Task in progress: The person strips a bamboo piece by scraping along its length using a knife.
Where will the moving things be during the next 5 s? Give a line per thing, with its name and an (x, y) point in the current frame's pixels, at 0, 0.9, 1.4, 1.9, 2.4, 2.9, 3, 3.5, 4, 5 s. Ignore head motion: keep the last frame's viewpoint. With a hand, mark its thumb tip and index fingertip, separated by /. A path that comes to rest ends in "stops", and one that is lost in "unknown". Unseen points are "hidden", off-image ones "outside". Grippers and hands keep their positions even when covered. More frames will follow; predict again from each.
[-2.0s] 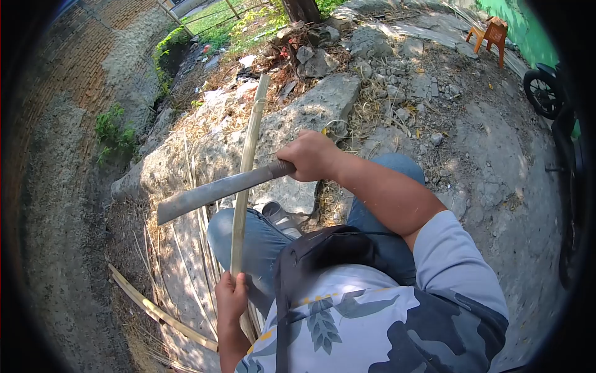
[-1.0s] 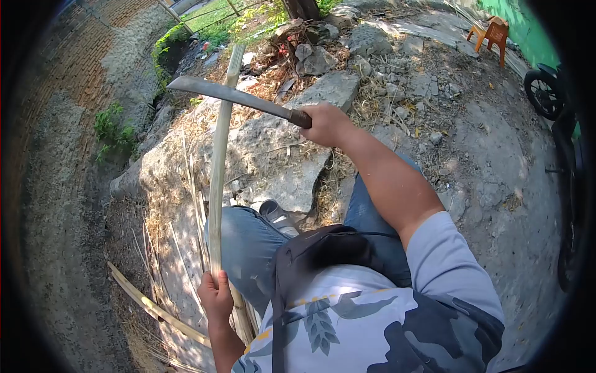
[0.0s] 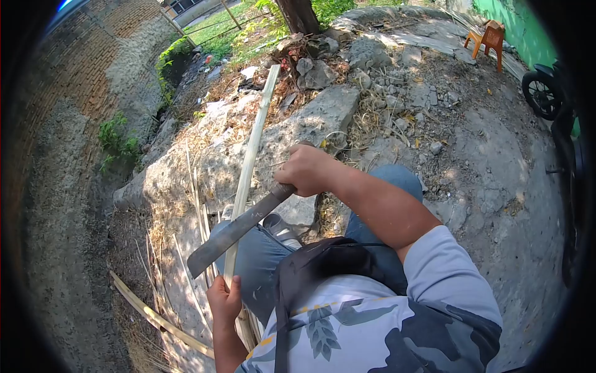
machete with brown handle: (249, 220) (259, 109) (250, 219) (238, 161) (256, 113) (247, 194) (260, 110) (251, 219) (261, 114) (252, 149)
long pale bamboo strip: (246, 175) (232, 190) (240, 181) (230, 180) (231, 187) (248, 189) (238, 194) (254, 190) (246, 190) (250, 196)
left hand: (237, 277)/(230, 289) (230, 295)/(227, 302) (233, 283)/(228, 293) (230, 286)/(225, 295) (222, 290)/(217, 301) (228, 287)/(223, 298) (226, 294)/(221, 304) (234, 285)/(227, 298) (230, 290)/(224, 299) (232, 293)/(227, 301)
right hand: (298, 182)/(293, 180) (315, 141)/(313, 136) (300, 179)/(295, 176) (305, 164)/(302, 157) (311, 141)/(311, 136) (306, 166)/(303, 162) (316, 142)/(313, 136) (303, 183)/(296, 180) (315, 142)/(314, 135) (312, 158)/(307, 152)

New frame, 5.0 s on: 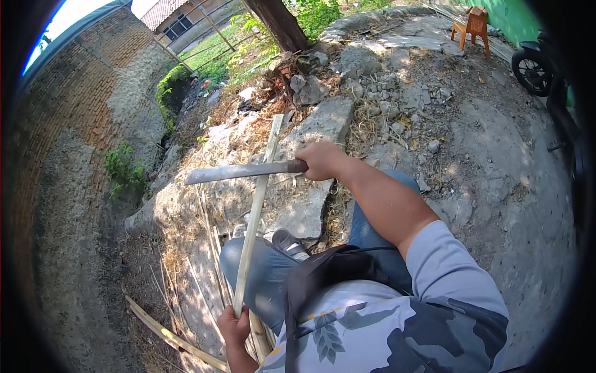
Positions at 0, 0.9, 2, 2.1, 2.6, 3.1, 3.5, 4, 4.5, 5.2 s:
machete with brown handle: (252, 170) (267, 133) (263, 141) (257, 157) (249, 159) (257, 221) (260, 166) (256, 216) (256, 195) (255, 194)
right hand: (309, 173)/(304, 168) (315, 156)/(314, 151) (304, 171)/(306, 162) (303, 179)/(303, 170) (302, 178)/(300, 170) (303, 194)/(297, 192) (311, 174)/(307, 169) (305, 196)/(299, 194) (307, 189)/(302, 186) (308, 189)/(301, 186)

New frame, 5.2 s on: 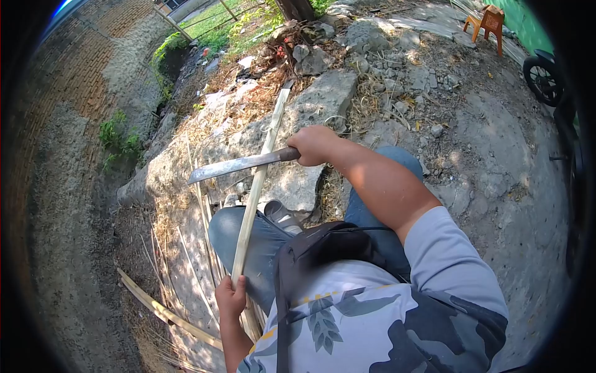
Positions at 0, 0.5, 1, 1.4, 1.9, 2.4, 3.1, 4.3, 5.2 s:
machete with brown handle: (249, 161) (247, 161) (250, 153) (247, 178) (250, 128) (246, 196) (246, 195) (243, 160) (243, 139)
long pale bamboo strip: (256, 186) (256, 187) (251, 184) (254, 185) (249, 180) (251, 178) (253, 180) (250, 178) (246, 179)
right hand: (305, 159)/(298, 155) (303, 157)/(298, 153) (307, 149)/(302, 144) (302, 160)/(298, 156) (304, 145)/(303, 138) (298, 166)/(294, 162) (298, 173)/(294, 169) (301, 154)/(298, 147) (300, 152)/(297, 146)

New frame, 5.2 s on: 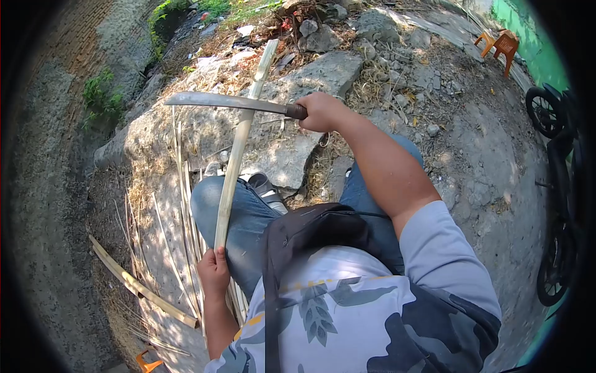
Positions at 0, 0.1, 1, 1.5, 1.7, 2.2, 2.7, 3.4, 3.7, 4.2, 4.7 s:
machete with brown handle: (243, 103) (246, 105) (242, 128) (236, 121) (236, 132) stops
right hand: (304, 125)/(301, 118) (307, 125)/(302, 117) (309, 127)/(305, 121) (300, 133)/(297, 125) (300, 137)/(296, 130) (297, 137)/(295, 131) (300, 136)/(295, 131) (301, 138)/(294, 132) stops

